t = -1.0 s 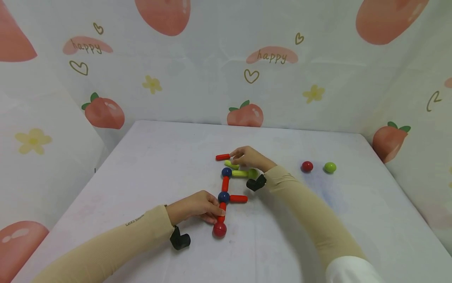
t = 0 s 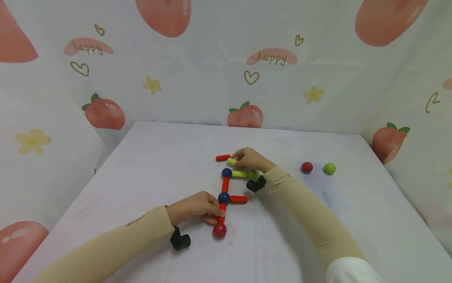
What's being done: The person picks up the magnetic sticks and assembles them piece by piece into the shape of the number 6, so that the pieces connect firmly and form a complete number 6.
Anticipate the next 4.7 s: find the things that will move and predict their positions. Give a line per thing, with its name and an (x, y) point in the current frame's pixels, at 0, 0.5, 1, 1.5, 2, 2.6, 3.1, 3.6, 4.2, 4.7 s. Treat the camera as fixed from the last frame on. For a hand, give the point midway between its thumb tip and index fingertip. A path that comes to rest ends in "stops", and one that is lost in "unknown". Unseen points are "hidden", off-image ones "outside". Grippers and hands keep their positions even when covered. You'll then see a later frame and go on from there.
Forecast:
yellow-green magnetic stick: (234, 162) (240, 156) (242, 156) (237, 175) (238, 206) (239, 229) stops
right hand: (231, 163) (237, 157) (239, 157) (234, 176) (233, 207) (234, 233) stops

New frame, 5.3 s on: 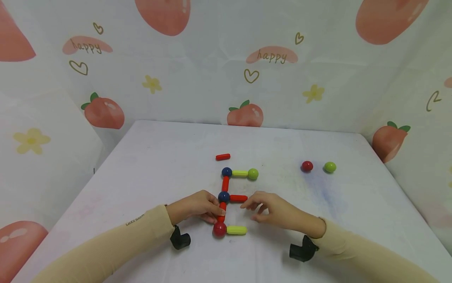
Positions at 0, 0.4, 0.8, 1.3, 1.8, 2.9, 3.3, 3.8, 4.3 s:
red magnetic ball: (307, 166) (307, 166) (307, 166) (307, 166) (307, 166) (303, 166) (299, 166) (290, 164) (281, 169)
right hand: (245, 215) (264, 185) (289, 160) (297, 157) (301, 158) (300, 167) (296, 166) (287, 165) (278, 169)

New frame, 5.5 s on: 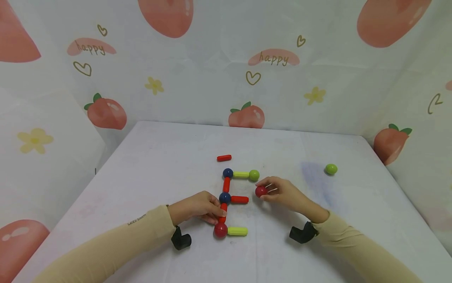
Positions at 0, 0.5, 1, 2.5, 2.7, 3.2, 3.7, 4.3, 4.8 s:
red magnetic ball: (261, 192) (256, 197) stops
left hand: (223, 217) (223, 216) (223, 216) (227, 197) stops
right hand: (258, 194) (252, 199) (251, 200) stops

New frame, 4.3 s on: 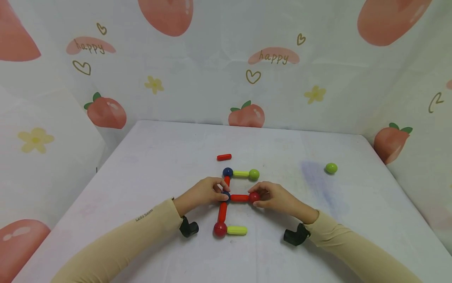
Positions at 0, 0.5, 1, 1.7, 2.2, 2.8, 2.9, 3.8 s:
right hand: (249, 200) (249, 201) (249, 201) (250, 192) (242, 157) (223, 145) (222, 148) (222, 158)

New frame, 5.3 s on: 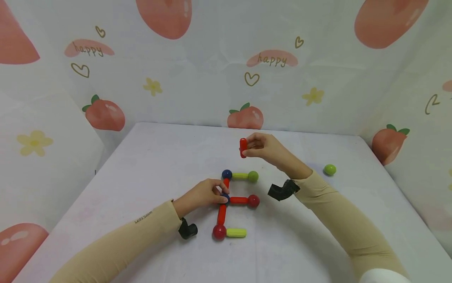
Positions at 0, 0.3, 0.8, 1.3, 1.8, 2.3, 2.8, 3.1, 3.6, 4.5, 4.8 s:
red magnetic stick: (243, 148) (251, 158) (261, 184) (262, 210) (259, 219) (256, 217) stops
right hand: (241, 149) (248, 157) (259, 182) (260, 209) (257, 217) (253, 217) (253, 217) (253, 217) (253, 218) (276, 194) (308, 162)

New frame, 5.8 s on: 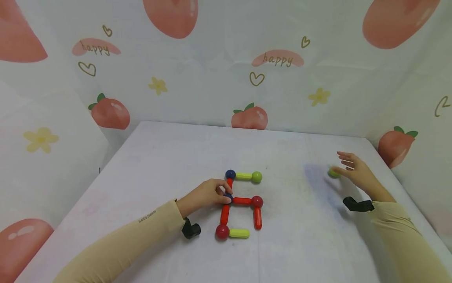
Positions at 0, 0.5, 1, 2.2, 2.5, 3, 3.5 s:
left hand: (229, 199) (228, 199) (228, 199) (236, 230) (235, 236) stops
right hand: (335, 161) (331, 170) (330, 171) (330, 172) (330, 171) (330, 171) (326, 168)

